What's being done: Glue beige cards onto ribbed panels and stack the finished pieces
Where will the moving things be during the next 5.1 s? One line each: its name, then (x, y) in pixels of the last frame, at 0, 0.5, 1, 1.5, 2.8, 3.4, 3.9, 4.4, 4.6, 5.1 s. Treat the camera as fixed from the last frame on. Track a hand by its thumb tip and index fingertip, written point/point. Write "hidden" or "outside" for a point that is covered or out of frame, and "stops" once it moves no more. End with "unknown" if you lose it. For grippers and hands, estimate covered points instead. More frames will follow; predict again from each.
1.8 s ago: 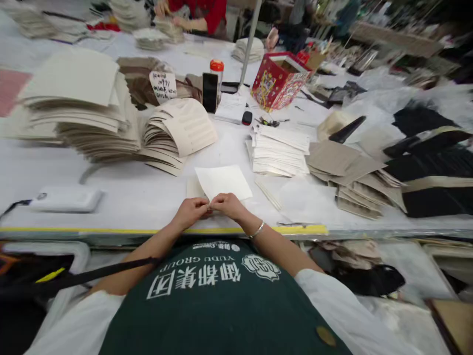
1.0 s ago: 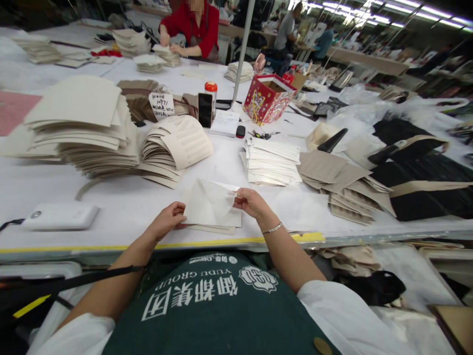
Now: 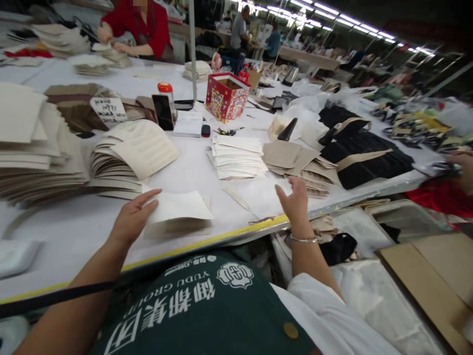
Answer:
beige card: (180, 207) (166, 214) (155, 218) (172, 221) (184, 208) (184, 209) (184, 209) (184, 210) (183, 211) (185, 214)
left hand: (159, 201)/(157, 191) (128, 214)/(136, 196) (145, 207)/(143, 208) (157, 225)/(158, 215) (174, 217)/(164, 208) unknown
right hand: (276, 188)/(284, 180) (213, 195)/(219, 196) (201, 204)/(184, 217) (195, 223)/(196, 223) (217, 215)/(215, 211) (216, 217)/(214, 214) (216, 217)/(214, 214) (215, 217)/(213, 213) (215, 217)/(213, 213) (215, 219)/(214, 217)

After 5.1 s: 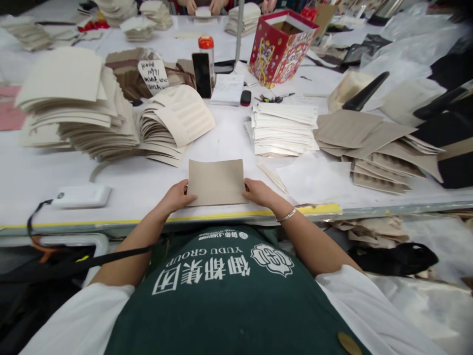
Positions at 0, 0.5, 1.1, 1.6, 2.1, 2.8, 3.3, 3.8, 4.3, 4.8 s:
left hand: (198, 198)/(197, 187) (196, 199)/(195, 191) (193, 196)/(188, 180) (237, 205)/(243, 200) (245, 196)/(241, 198) (244, 194)/(242, 193) (241, 201)/(245, 198) (241, 203)/(246, 201) (241, 199)/(243, 198) (243, 193)/(244, 192)
right hand: (246, 193)/(244, 191) (245, 193)/(244, 191) (246, 191)/(244, 188) (245, 187)/(245, 190) (246, 180)/(246, 182) (244, 176)/(246, 177) (245, 187)/(243, 188) (247, 184)/(243, 183) (246, 176)/(244, 175) (245, 177)/(241, 174)

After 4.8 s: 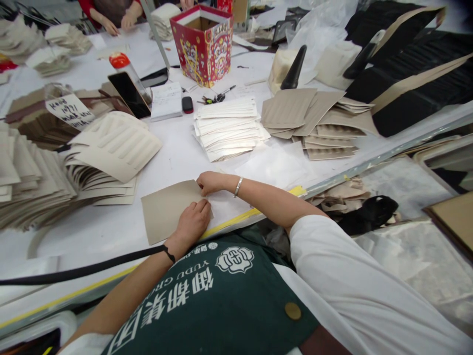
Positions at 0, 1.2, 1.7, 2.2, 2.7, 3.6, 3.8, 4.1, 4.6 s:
beige card: (174, 209) (173, 208) (177, 209) (173, 214) (172, 216) (166, 217) (168, 213) (170, 211) (170, 209)
left hand: (207, 212)/(209, 209) (207, 209)/(207, 206) (180, 221)/(187, 212) (182, 242)/(190, 229) (189, 243)/(195, 228) (172, 238)/(174, 232) (181, 232)/(180, 226) (170, 233)/(158, 234) (172, 227)/(161, 223)
right hand: (205, 194)/(202, 191) (202, 179)/(200, 179) (206, 192)/(201, 189) (199, 230)/(194, 227) (205, 234)/(198, 227) (190, 229)/(184, 224) (183, 231)/(182, 226) (188, 228)/(196, 219) (186, 226)/(192, 214)

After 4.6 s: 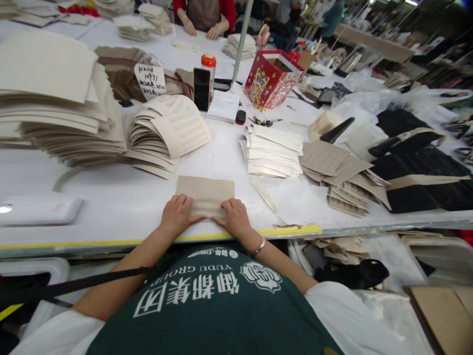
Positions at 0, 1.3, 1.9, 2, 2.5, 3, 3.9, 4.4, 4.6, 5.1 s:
cream flat creasing tool: (263, 194) (263, 194) (263, 194) (263, 194) (256, 187) (241, 176) (235, 196) (203, 202) (204, 181) (207, 205)
left hand: (202, 213)/(190, 206) (209, 190)/(212, 184) (198, 196)/(196, 180) (198, 195)/(195, 180) (200, 203)/(196, 185) (199, 203)/(196, 187) (179, 199)/(184, 188) stops
right hand: (214, 218)/(222, 209) (213, 188)/(210, 184) (235, 196)/(228, 187) (234, 209)/(227, 199) (266, 196)/(263, 192) (240, 174)/(236, 175) (223, 198)/(222, 195) (194, 206)/(192, 208) (195, 186)/(192, 188) (195, 212)/(191, 213)

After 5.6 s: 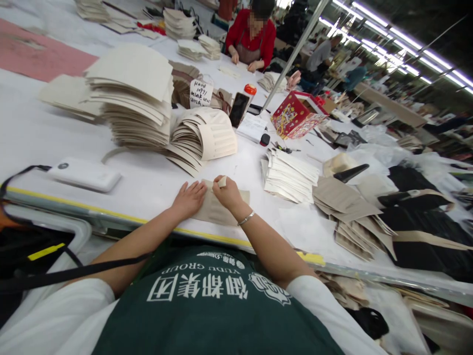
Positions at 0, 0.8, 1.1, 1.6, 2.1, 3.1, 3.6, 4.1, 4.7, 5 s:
beige card: (218, 204) (226, 194) (229, 198) stops
cream flat creasing tool: (220, 182) (290, 221) (258, 189) (272, 220) (255, 189) (258, 202) (248, 185) (248, 181) (250, 204) (244, 189)
left hand: (203, 198)/(208, 188) (235, 229)/(247, 221) (227, 219)/(230, 203) stops
right hand: (216, 187)/(213, 188) (277, 219)/(273, 214) (251, 191)/(246, 189) (261, 221)/(257, 221) (248, 192)/(244, 195) (251, 205)/(248, 210) (243, 188)/(241, 192) (243, 185)/(241, 188) (243, 204)/(239, 207) (239, 195)/(235, 198)

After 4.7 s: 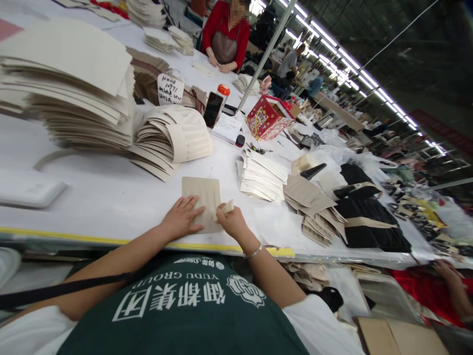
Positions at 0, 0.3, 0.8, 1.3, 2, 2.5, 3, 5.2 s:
beige card: (202, 203) (203, 203) (201, 203) (202, 203) (199, 201) (200, 200) (201, 201) (322, 187)
cream flat creasing tool: (226, 208) (220, 192) (221, 206) (219, 212) (210, 197) (213, 205) (204, 212) (344, 203)
left hand: (202, 226)/(205, 208) (201, 227)/(201, 203) (197, 229)/(198, 200) (196, 229)/(196, 199) (188, 226)/(187, 192) (187, 227)/(187, 192) (188, 228)/(187, 193) (192, 214)/(198, 191)
right hand: (219, 208)/(215, 212) (215, 200)/(211, 203) (213, 206)/(210, 208) (211, 211)/(208, 216) (204, 197)/(203, 201) (201, 207)/(198, 213) (197, 209)/(196, 211) (333, 204)/(326, 206)

